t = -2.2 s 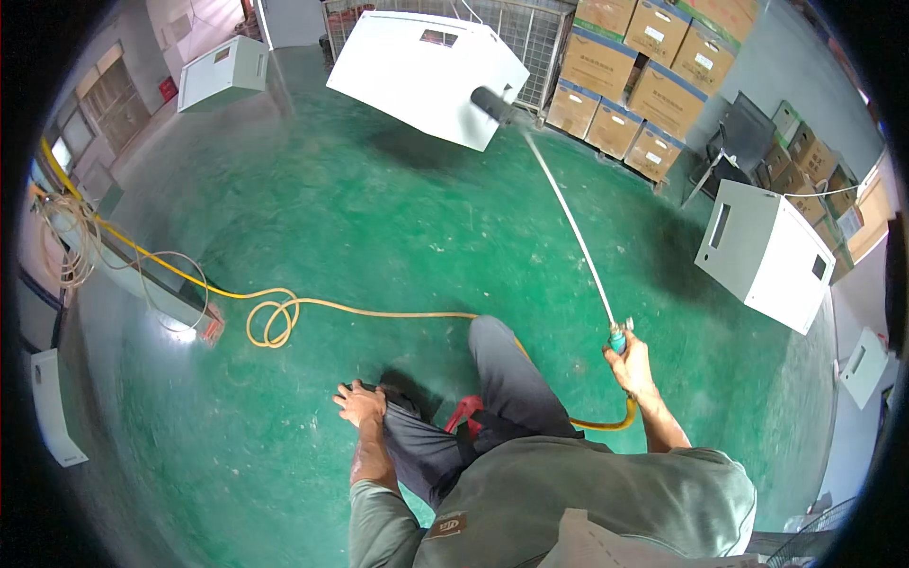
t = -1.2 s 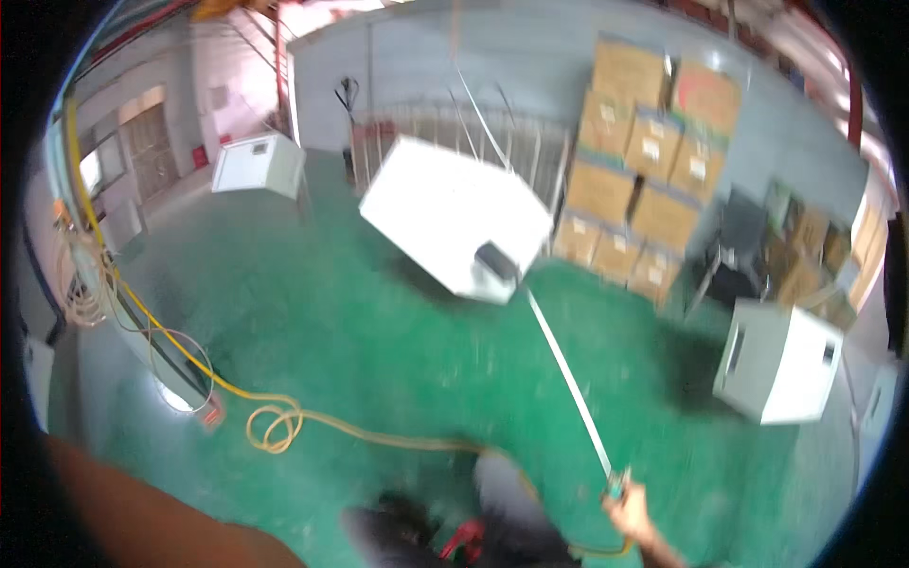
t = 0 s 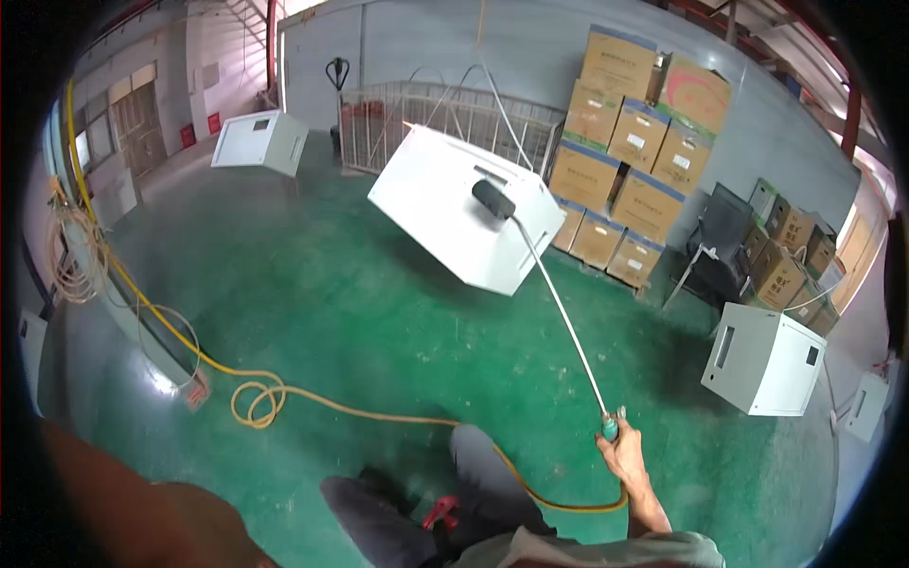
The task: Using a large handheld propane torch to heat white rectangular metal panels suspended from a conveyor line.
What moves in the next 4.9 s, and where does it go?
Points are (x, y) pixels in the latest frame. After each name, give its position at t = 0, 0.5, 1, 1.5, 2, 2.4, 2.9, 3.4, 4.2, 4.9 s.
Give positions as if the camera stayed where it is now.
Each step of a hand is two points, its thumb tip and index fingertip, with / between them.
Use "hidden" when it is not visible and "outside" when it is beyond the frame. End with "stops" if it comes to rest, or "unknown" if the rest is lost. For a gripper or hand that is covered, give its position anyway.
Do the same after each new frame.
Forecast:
long propane torch with yellow hose: (562, 312) (585, 313) (598, 299) (656, 348) (651, 390) (620, 367) (604, 371) (688, 431) (699, 440) (716, 443)
right hand: (603, 434)/(611, 419) (651, 415)/(658, 392) (671, 395)/(677, 374) (682, 448)/(687, 431) (649, 469)/(655, 462) (629, 433)/(633, 428) (613, 433)/(614, 430) (647, 460)/(646, 465) (657, 447)/(653, 452) (666, 442)/(660, 447)

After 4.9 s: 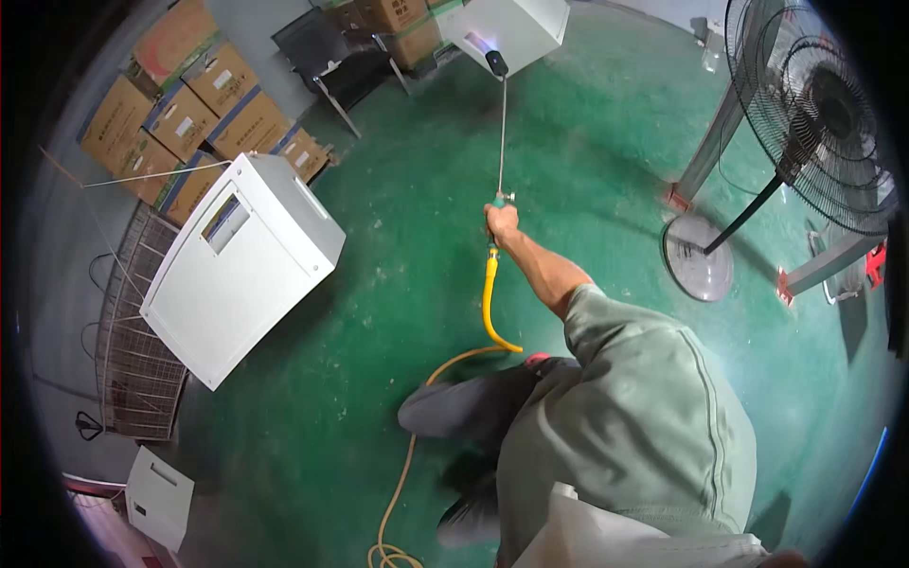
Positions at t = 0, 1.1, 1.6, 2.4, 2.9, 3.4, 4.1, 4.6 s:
long propane torch with yellow hose: (503, 153) (512, 133) (510, 141) (527, 134) (534, 119) (553, 102) (409, 200) (429, 213)
left hand: outside/(253, 547) (368, 433)/(298, 393) (428, 420)/(345, 380) (439, 471)/(335, 438) (344, 479)/(334, 481) (453, 500)/(443, 508) (460, 504)/(458, 512) (460, 505)/(459, 513)
right hand: (478, 209)/(482, 216) (490, 211)/(494, 215) (494, 200)/(499, 205) (506, 185)/(508, 190) (519, 166)/(521, 171) (554, 181)/(559, 186) (538, 259)/(532, 246) (561, 277)/(556, 263)

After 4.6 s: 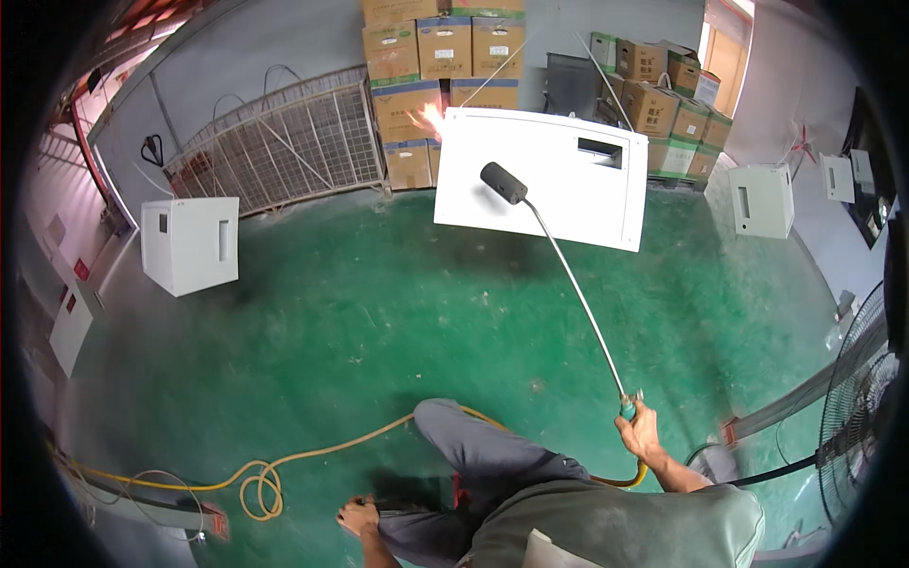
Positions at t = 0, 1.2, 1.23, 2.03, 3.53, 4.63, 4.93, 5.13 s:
long propane torch with yellow hose: (578, 290) (437, 300) (426, 297) (346, 304) (364, 274) (369, 327) (363, 329) (377, 332)
left hand: (370, 497)/(361, 501) (375, 506)/(339, 514) stops
right hand: (620, 420)/(626, 407) (513, 383)/(513, 368) (501, 373)/(501, 358) (430, 354)/(433, 342) (413, 322)/(416, 320) (433, 385)/(436, 380) (436, 389)/(440, 383) (461, 394)/(462, 385)

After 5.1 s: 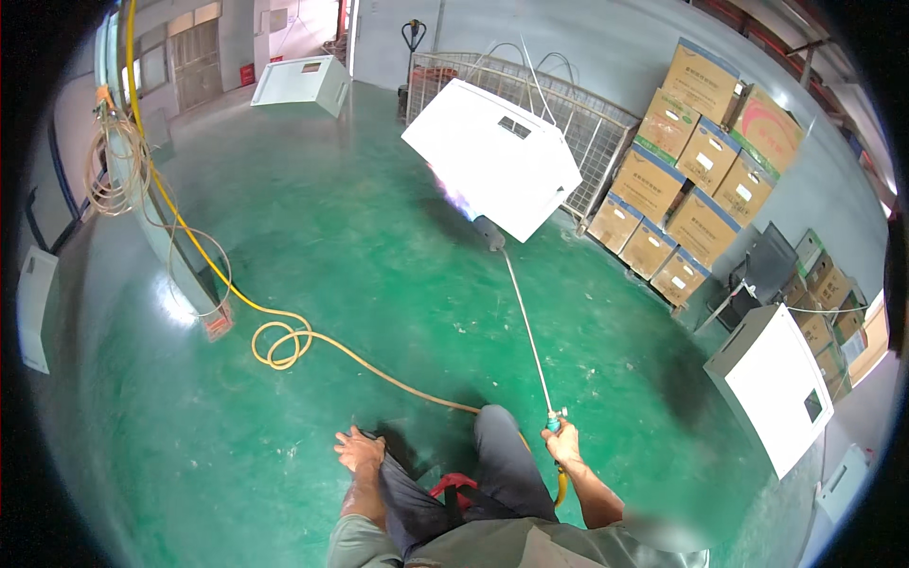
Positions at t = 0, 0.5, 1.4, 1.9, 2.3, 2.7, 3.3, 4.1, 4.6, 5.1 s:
long propane torch with yellow hose: (530, 332) (576, 332) (607, 303) (617, 194) (606, 169) (569, 219) (660, 296) (712, 435) (700, 437) (713, 428)
left hand: (382, 442)/(351, 429) (382, 441)/(350, 426) (382, 442)/(350, 427) (382, 441)/(352, 427) (383, 441)/(353, 429) (381, 441)/(351, 428) (376, 443)/(344, 426) (367, 425)/(345, 420) stops
right hand: (545, 431)/(550, 425) (613, 452)/(618, 433) (667, 427)/(677, 402) (685, 295)/(695, 282) (672, 239)/(678, 233) (662, 282)/(665, 279) (683, 419)/(694, 405) (651, 437)/(650, 443) (647, 425)/(644, 429) (674, 418)/(672, 425)

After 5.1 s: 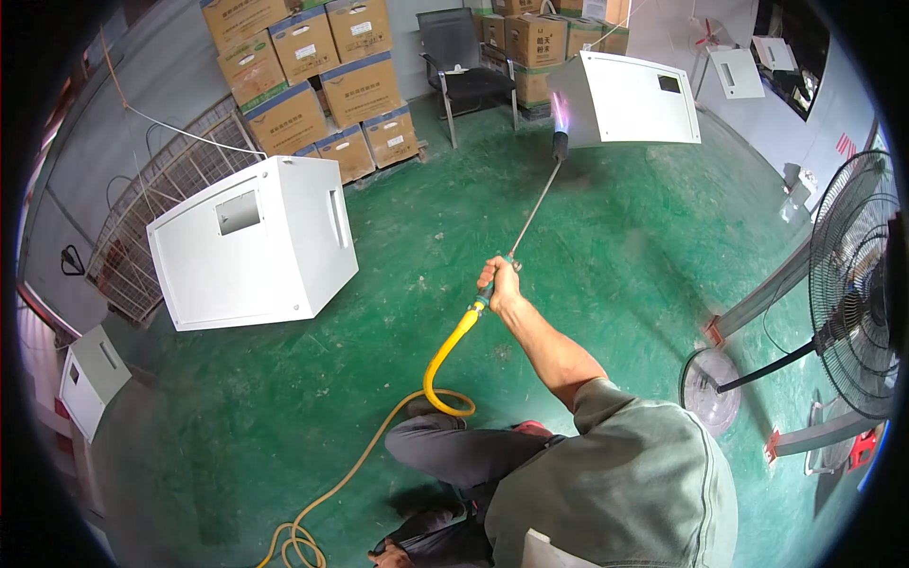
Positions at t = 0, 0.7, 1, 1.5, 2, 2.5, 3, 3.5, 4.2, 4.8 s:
long propane torch with yellow hose: (531, 219) (547, 212) (549, 224) (566, 223) (515, 223) (403, 273) (385, 265) (392, 285) (436, 332) (472, 326)
right hand: (489, 259)/(495, 265) (500, 256)/(506, 262) (500, 263)/(504, 268) (521, 272)/(525, 277) (543, 369)/(548, 367) (522, 379)/(525, 365) (505, 372)/(513, 344) (522, 391)/(526, 362) (547, 412)/(552, 393) (556, 405)/(563, 397)

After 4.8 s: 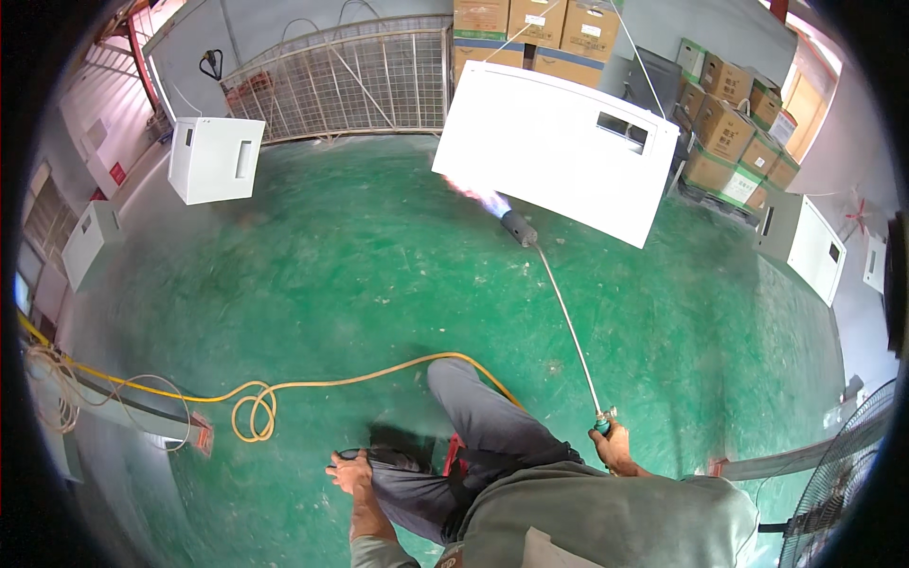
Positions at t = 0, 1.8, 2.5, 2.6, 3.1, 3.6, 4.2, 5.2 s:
long propane torch with yellow hose: (571, 327) (358, 217) (387, 221) (394, 220) (393, 204) (390, 194) (430, 188) (409, 287)
right hand: (592, 432)/(599, 430) (418, 279)/(425, 275) (444, 282)/(452, 283) (449, 280)/(457, 281) (439, 259)/(444, 260) (430, 243)/(435, 243) (473, 255)/(476, 253) (466, 350)/(468, 344)

